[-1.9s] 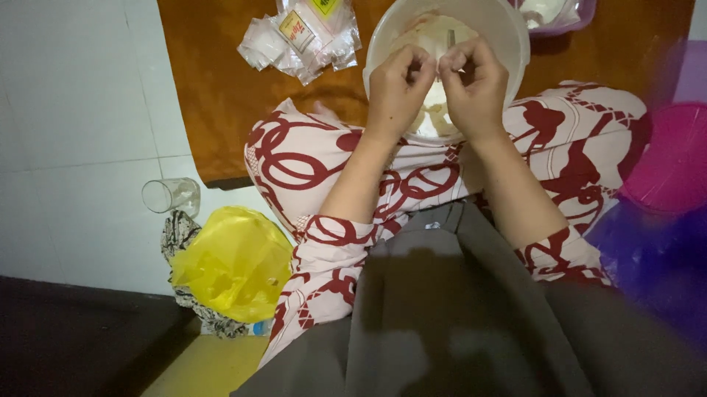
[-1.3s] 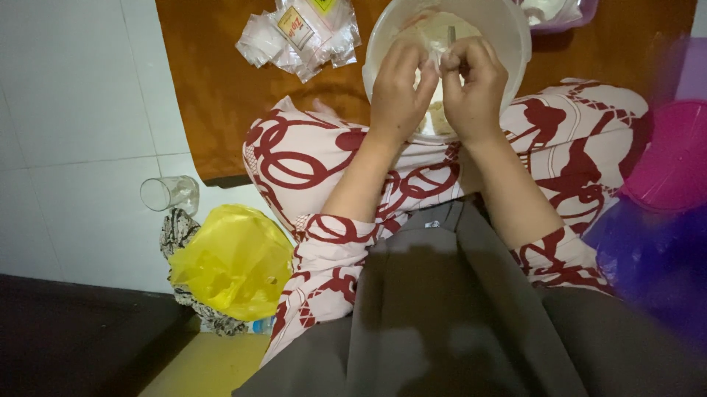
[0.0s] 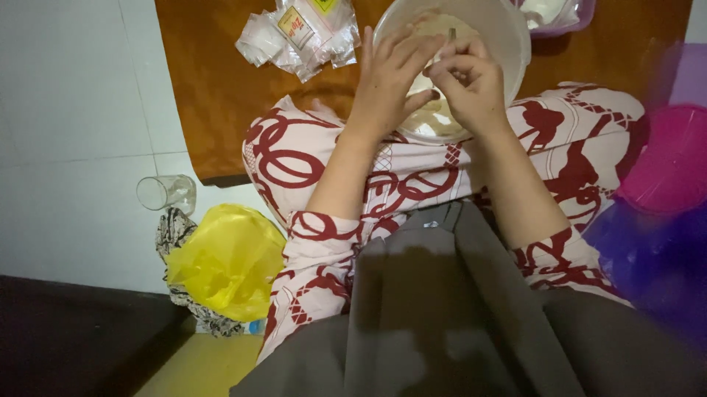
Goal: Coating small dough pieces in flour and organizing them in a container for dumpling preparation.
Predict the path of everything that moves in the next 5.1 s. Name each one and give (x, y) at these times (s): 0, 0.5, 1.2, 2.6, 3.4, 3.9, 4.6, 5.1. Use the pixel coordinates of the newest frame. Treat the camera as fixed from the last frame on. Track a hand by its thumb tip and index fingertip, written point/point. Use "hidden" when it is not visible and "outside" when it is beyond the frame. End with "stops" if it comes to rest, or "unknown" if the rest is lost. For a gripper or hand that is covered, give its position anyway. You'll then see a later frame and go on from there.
small clear plastic bag: (433, 66) (440, 64) (442, 57) (424, 53) (405, 55) (423, 68) (432, 66) (430, 69)
metal spoon: (452, 39) (452, 39) (452, 39) (452, 39) (453, 45) (475, 45) (529, 42) (528, 40)
left hand: (434, 98)/(442, 40) (440, 77)/(435, 45) (439, 78)/(435, 38) (439, 68)/(425, 40) (433, 59)/(417, 34) (446, 77)/(431, 47) (445, 86)/(437, 55) (445, 87)/(436, 55)
right hand: (435, 73)/(432, 73) (469, 46)/(438, 69) (463, 45)/(439, 60) (489, 52)/(450, 48) (468, 21)/(475, 20) (507, 12)/(494, 29) (617, 10)/(603, 1) (636, 5)/outside

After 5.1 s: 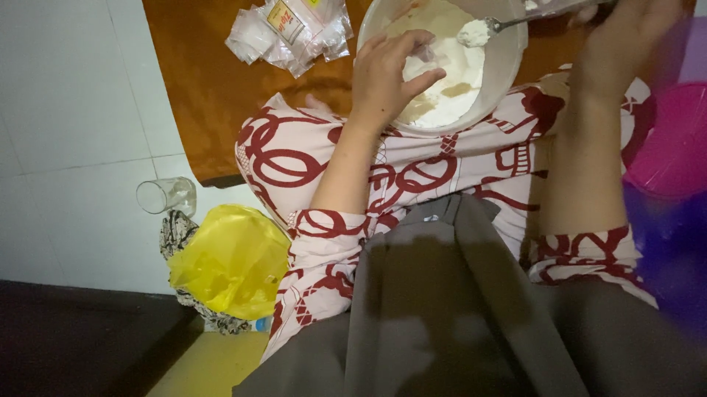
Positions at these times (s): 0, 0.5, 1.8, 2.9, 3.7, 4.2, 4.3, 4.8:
metal spoon: (525, 19) (492, 29) (509, 36) hidden hidden hidden hidden hidden
left hand: (440, 74)/(429, 41) (442, 74)/(430, 34) (449, 78)/(416, 24) (445, 83)/(425, 34) (436, 76)/(428, 36) stops
right hand: outside outside (594, 21)/(568, 15) (452, 53)/(434, 54) (463, 57)/(445, 51) (465, 49)/(433, 56) (462, 51)/(429, 57) (462, 36)/(429, 58)

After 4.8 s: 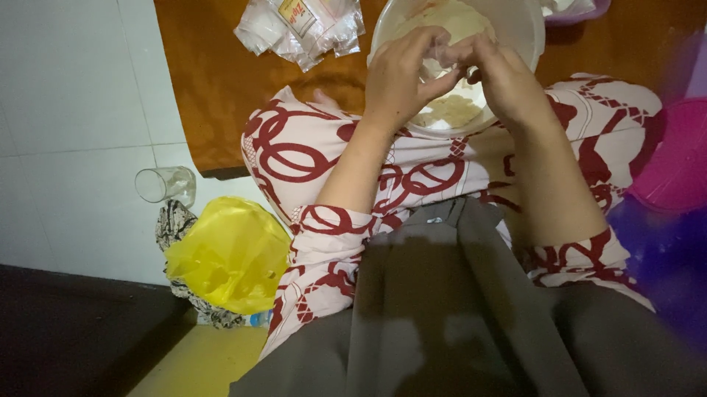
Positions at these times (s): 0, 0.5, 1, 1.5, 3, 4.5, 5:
small clear plastic bag: (441, 62) (436, 56) (418, 46) (416, 44) (437, 57) (435, 58) (422, 50)
metal spoon: hidden (475, 64) (475, 60) (457, 59) (534, 26) (482, 60) (516, 20)
left hand: (457, 70)/(444, 40) (454, 63)/(440, 38) (448, 50)/(432, 19) (447, 47)/(431, 27) (456, 68)/(442, 43) (458, 68)/(442, 47) (453, 55)/(436, 31)
right hand: (479, 36)/(443, 57) (498, 32)/(466, 37) (466, 70)/(468, 51) (468, 34)/(464, 47) outside (529, 63)/(511, 71) (583, 6)/outside

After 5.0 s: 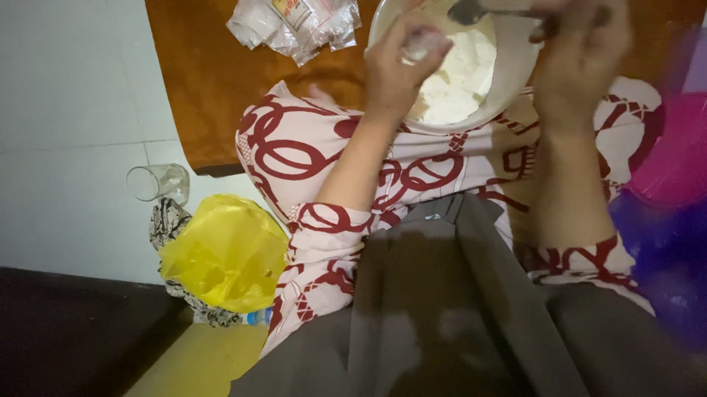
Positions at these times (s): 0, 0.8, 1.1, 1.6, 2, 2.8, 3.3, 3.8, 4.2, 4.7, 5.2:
small clear plastic bag: (420, 44) (416, 41) (424, 37) (433, 43) (434, 45) (440, 50) (443, 50) (444, 51) (432, 39) (419, 37) (406, 29)
metal spoon: (516, 13) (500, 26) (542, 20) (546, 16) (551, 19) (550, 12) (540, 14) (530, 19) (507, 27) (550, 9) (532, 18)
left hand: (451, 49)/(435, 24) (448, 43)/(429, 28) (452, 46)/(433, 29) (456, 51)/(437, 34) (461, 56)/(438, 38) (462, 61)/(438, 43) (462, 65)/(443, 48) (462, 65)/(443, 37) (457, 49)/(439, 23) (443, 36)/(429, 19) (431, 29)/(419, 16)
right hand: outside outside outside outside outside outside outside outside (566, 63)/(547, 55) (647, 49)/(623, 31) (481, 10)/(477, 12)

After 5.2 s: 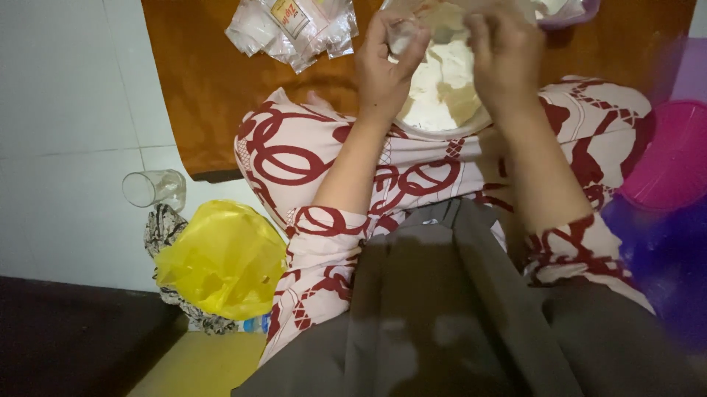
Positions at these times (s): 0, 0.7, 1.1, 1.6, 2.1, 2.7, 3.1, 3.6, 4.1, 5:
small clear plastic bag: (402, 36) (416, 46) (426, 52) (428, 53) (433, 54) (436, 57) (424, 46) (403, 35) (408, 42) (424, 53)
metal spoon: (523, 26) (507, 34) (541, 30) (543, 30) (536, 25) (495, 44) (523, 14) (452, 39) (489, 37) (532, 28)
left hand: (426, 37)/(414, 24) (446, 53)/(427, 32) (452, 60)/(435, 42) (454, 61)/(435, 44) (456, 69)/(435, 49) (459, 72)/(439, 47) (446, 51)/(432, 32) (426, 37)/(414, 30) (437, 42)/(421, 29) (454, 58)/(433, 39)
right hand: (474, 19)/(470, 20) outside outside outside outside (563, 27)/(561, 20) (643, 56)/(607, 39) (474, 20)/(467, 24) outside outside

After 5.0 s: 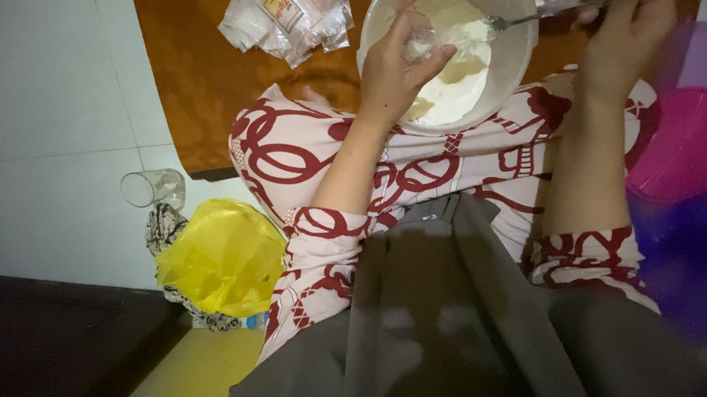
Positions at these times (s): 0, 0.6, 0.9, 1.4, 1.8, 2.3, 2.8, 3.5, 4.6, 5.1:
small clear plastic bag: (421, 45) (428, 46) (429, 51) (425, 39) (402, 35) (395, 34) (416, 42) (423, 46) (433, 51) (429, 45)
metal spoon: (532, 17) (526, 4) (509, 12) (502, 14) (497, 16) (436, 45) (530, 23) (536, 21) (507, 16) (484, 50)
left hand: (452, 50)/(430, 31) (455, 61)/(430, 40) (457, 61)/(432, 34) (447, 49)/(429, 29) (428, 35)/(412, 25) (423, 31)/(408, 23) (442, 47)/(422, 34) (449, 50)/(425, 33) (455, 65)/(434, 37) (453, 56)/(431, 38)
right hand: outside outside outside (614, 67)/(589, 53) outside (465, 6)/(455, 19) outside outside outside (530, 83)/(524, 76)

